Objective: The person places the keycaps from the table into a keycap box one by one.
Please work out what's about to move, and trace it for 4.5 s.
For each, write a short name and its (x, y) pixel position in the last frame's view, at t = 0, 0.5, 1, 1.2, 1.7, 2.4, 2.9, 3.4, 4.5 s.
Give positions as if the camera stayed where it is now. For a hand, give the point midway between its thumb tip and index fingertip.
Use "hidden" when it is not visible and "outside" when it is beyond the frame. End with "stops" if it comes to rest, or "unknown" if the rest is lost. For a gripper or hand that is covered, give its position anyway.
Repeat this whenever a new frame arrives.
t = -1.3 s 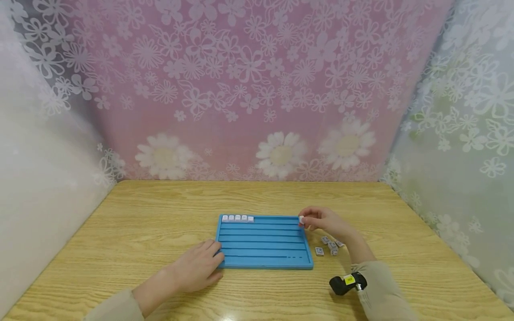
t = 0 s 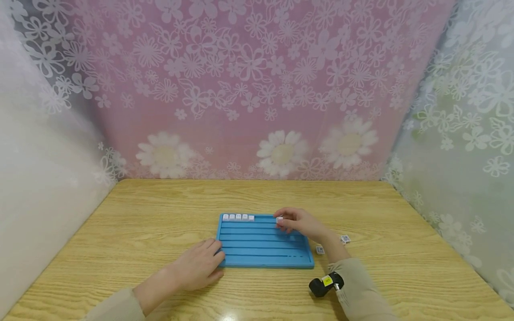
white keycap: (279, 220) (271, 219) (267, 218) (266, 219) (265, 219) (262, 221) (262, 219) (262, 220) (262, 211)
right hand: (281, 218) (275, 216) (269, 217) (268, 218) (268, 217) (264, 221) (264, 219) (264, 220) (265, 212)

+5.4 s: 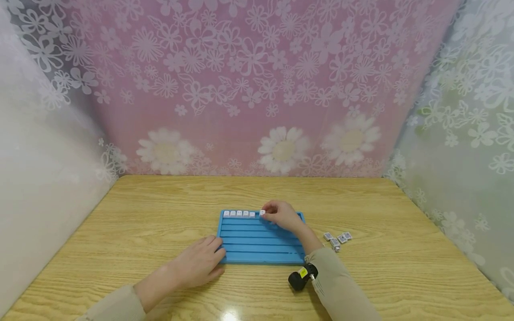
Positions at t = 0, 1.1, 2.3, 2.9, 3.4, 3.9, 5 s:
white keycap: (328, 236) (328, 236) (328, 236) (328, 236) (328, 236) hidden (315, 218)
right hand: (267, 213) (265, 214) (266, 213) (300, 208) (325, 219) (328, 235) (319, 218)

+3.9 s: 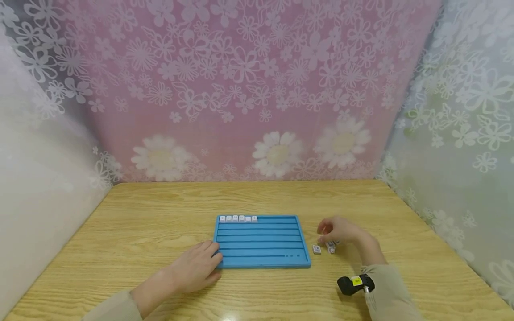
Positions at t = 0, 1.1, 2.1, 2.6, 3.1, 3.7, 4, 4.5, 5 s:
white keycap: hidden (310, 220) (298, 218) (286, 219) (276, 218) (266, 217) stops
right hand: (322, 236) (313, 219) (302, 216) (291, 218) (281, 217) (272, 216) (268, 217) stops

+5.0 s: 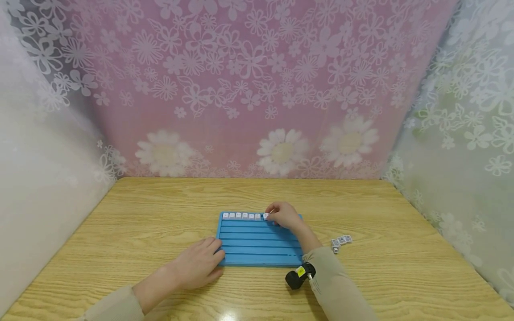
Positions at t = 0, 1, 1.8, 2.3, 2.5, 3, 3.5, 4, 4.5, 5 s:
right hand: (271, 214) (272, 216) (271, 215) (272, 214) (278, 212) (312, 212) (321, 235) (322, 249) (323, 250) (323, 241)

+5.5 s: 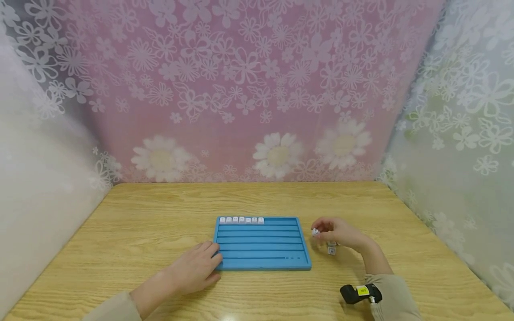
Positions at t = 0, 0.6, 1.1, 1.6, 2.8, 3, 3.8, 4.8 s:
white keycap: (315, 232) (311, 227) (308, 224) (299, 218) (278, 214) (276, 214) (271, 217) (268, 219)
right hand: (318, 233) (315, 227) (310, 223) (301, 217) (284, 213) (282, 213) (277, 215) (275, 216)

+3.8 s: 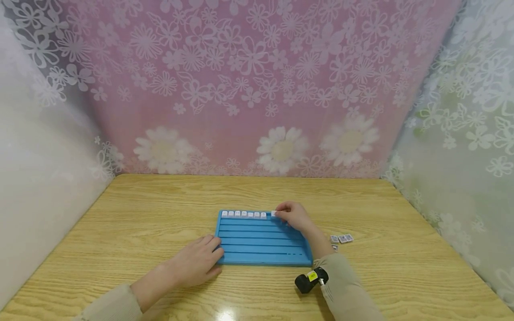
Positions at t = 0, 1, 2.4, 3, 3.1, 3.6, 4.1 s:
right hand: (280, 211) (278, 213) (277, 212) (280, 211) (284, 210) (312, 204) (346, 220)

